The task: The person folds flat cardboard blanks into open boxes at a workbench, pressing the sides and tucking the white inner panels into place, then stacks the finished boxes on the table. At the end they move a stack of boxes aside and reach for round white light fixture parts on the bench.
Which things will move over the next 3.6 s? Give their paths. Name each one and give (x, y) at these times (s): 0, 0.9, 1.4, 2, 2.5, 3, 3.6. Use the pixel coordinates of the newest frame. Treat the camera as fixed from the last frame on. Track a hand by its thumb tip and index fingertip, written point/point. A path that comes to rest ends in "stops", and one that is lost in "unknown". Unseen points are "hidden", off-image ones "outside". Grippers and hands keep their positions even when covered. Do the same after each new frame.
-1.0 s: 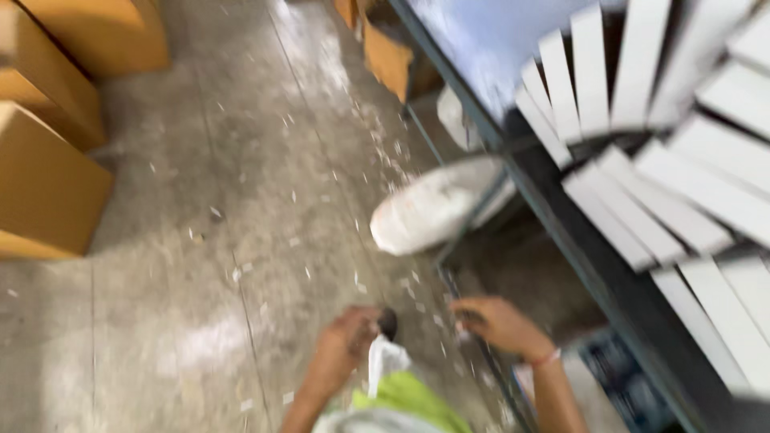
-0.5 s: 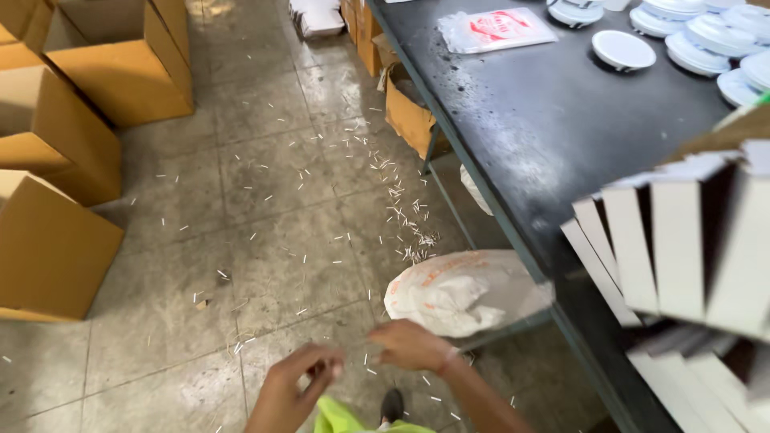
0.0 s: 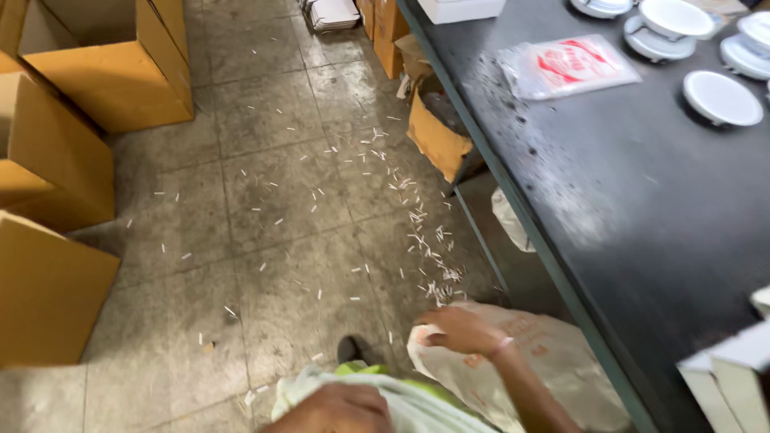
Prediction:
stack of white boxes: (462, 10) (462, 10) (462, 10) outside outside outside outside
round white light fixture: hidden outside outside outside outside outside (515, 12)
left hand: outside (374, 62)/(373, 67) outside outside outside outside outside
right hand: (425, 342)/(418, 323) (481, 41)/(486, 44) outside/(494, 17) outside outside outside (519, 54)/(524, 57)

